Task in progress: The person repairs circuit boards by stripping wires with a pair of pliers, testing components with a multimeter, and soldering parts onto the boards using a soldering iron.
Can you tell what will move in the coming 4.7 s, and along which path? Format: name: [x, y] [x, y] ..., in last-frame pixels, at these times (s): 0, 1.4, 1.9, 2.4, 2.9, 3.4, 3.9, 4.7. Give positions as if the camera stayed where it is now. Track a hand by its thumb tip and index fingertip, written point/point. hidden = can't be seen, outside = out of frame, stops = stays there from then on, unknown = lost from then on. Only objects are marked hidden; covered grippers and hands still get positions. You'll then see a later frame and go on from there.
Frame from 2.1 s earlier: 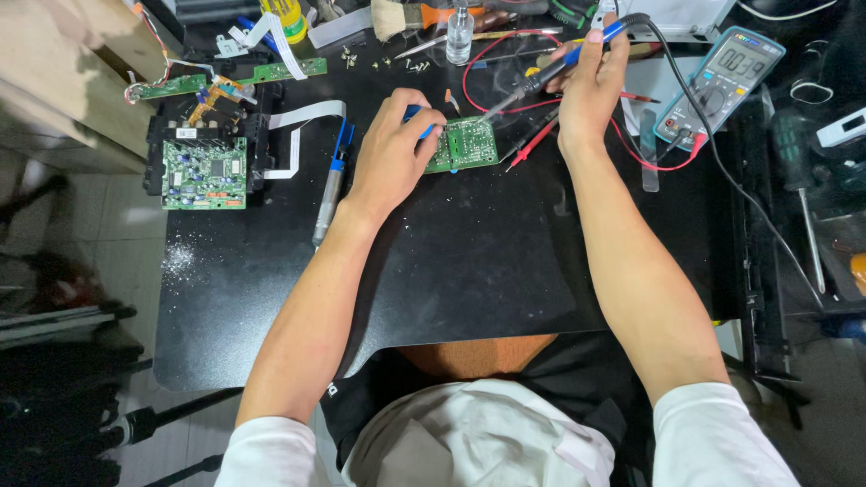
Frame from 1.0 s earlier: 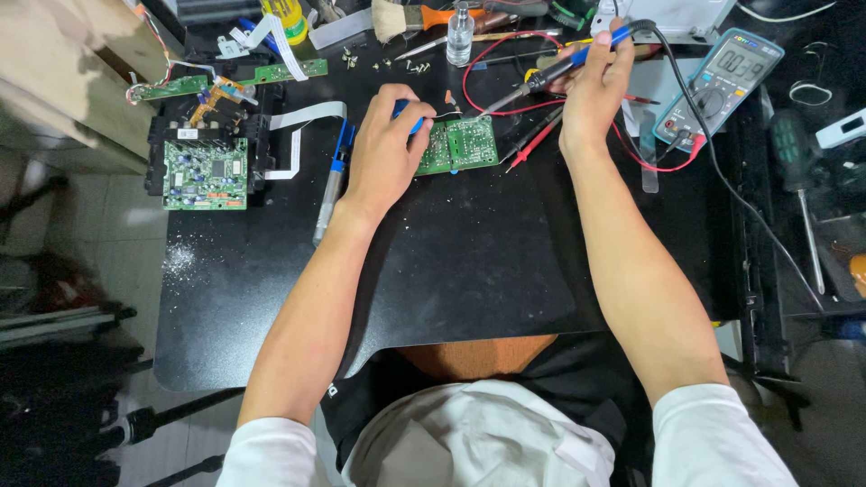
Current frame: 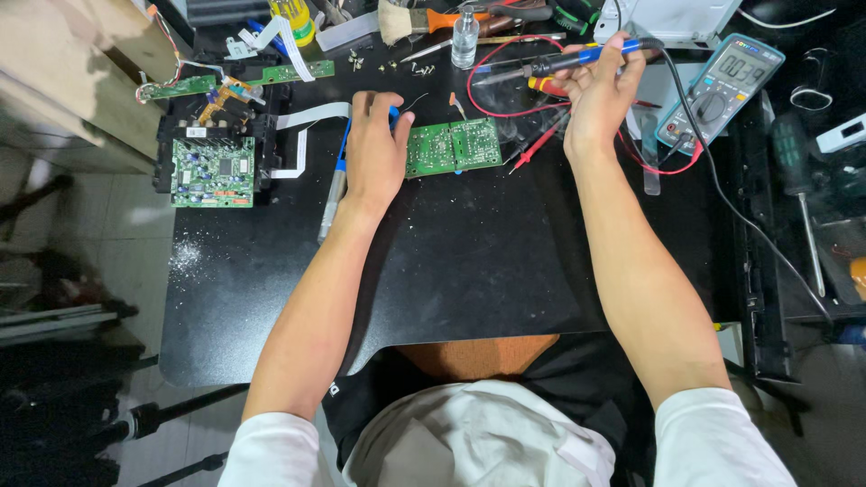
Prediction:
blue-handled soldering iron: [563, 61] [598, 38] [598, 42] stops
green and tan circuit board: [452, 147] [487, 134] [491, 136] [495, 134] [490, 121] [488, 123] [485, 121] [483, 118]
blue solder wire spool: [386, 116] [370, 126] stops
left hand: [410, 117]/[398, 101] [495, 182]/[466, 105] [499, 186]/[469, 108] [501, 186]/[468, 108] [483, 159]/[474, 102] [475, 151]/[474, 97] [475, 145]/[473, 97] [475, 144]/[469, 92]
right hand: [621, 40]/[612, 38] [665, 32]/[641, 25] [666, 35]/[640, 27] [664, 37]/[640, 30] stops

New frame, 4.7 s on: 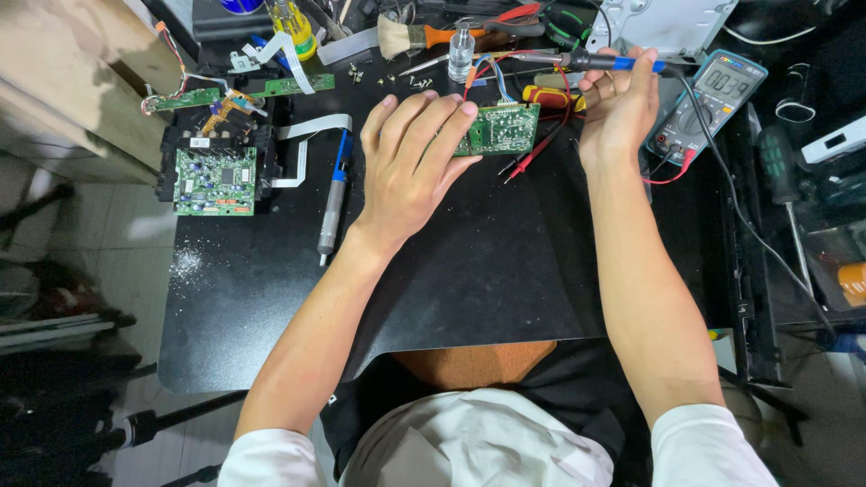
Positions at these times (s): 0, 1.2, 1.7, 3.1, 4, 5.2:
green and tan circuit board: [483, 131] [484, 127] [483, 124] [449, 118] [453, 119] [452, 125]
left hand: [475, 156]/[469, 106] [488, 162]/[471, 108] [489, 163]/[465, 109] [388, 105]/[471, 108] [393, 107]/[473, 111] [394, 107]/[471, 115]

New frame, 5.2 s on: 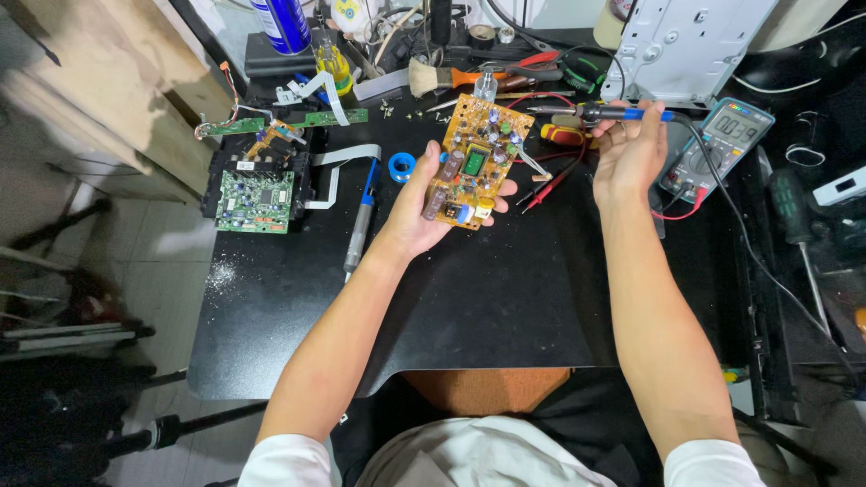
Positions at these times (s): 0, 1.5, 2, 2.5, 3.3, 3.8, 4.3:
green and tan circuit board: [476, 161] [483, 159] [495, 151] [492, 148] [489, 140] [466, 120] [459, 136]
left hand: [427, 144]/[494, 153] [448, 154]/[492, 150] [508, 193]/[487, 151] [505, 192]/[487, 165] [497, 182]/[501, 160] [464, 155]/[464, 131] [443, 143]/[453, 127]

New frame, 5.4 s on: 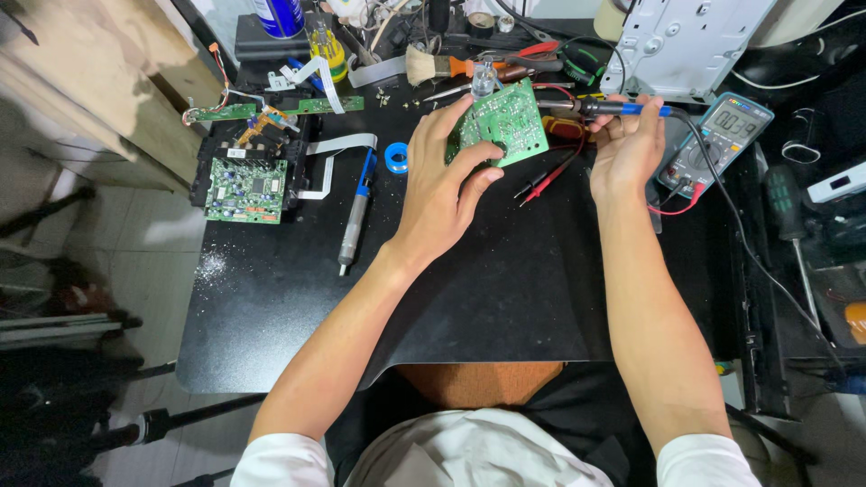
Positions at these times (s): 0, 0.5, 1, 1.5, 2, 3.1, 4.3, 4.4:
blue-handled soldering iron: [602, 107] [600, 108] [583, 109] [554, 137] stops
green and tan circuit board: [497, 129] [489, 128] [451, 158] [452, 170] [453, 184] stops
blue solder wire spool: [398, 157] [398, 157] [398, 157] [398, 157] [402, 154] [411, 163] [433, 173] [434, 173]
left hand: [499, 173]/[495, 152] [494, 172]/[481, 145] [471, 182]/[439, 138] [479, 190]/[436, 145] [415, 172]/[404, 135] [430, 165]/[429, 158] [451, 175]/[455, 160] [451, 176]/[454, 160]
right hand: [663, 99]/[642, 96] [662, 100]/[641, 93] [640, 100]/[623, 100] [589, 119]/[590, 116] [590, 119]/[592, 117] [589, 121]/[592, 115] stops

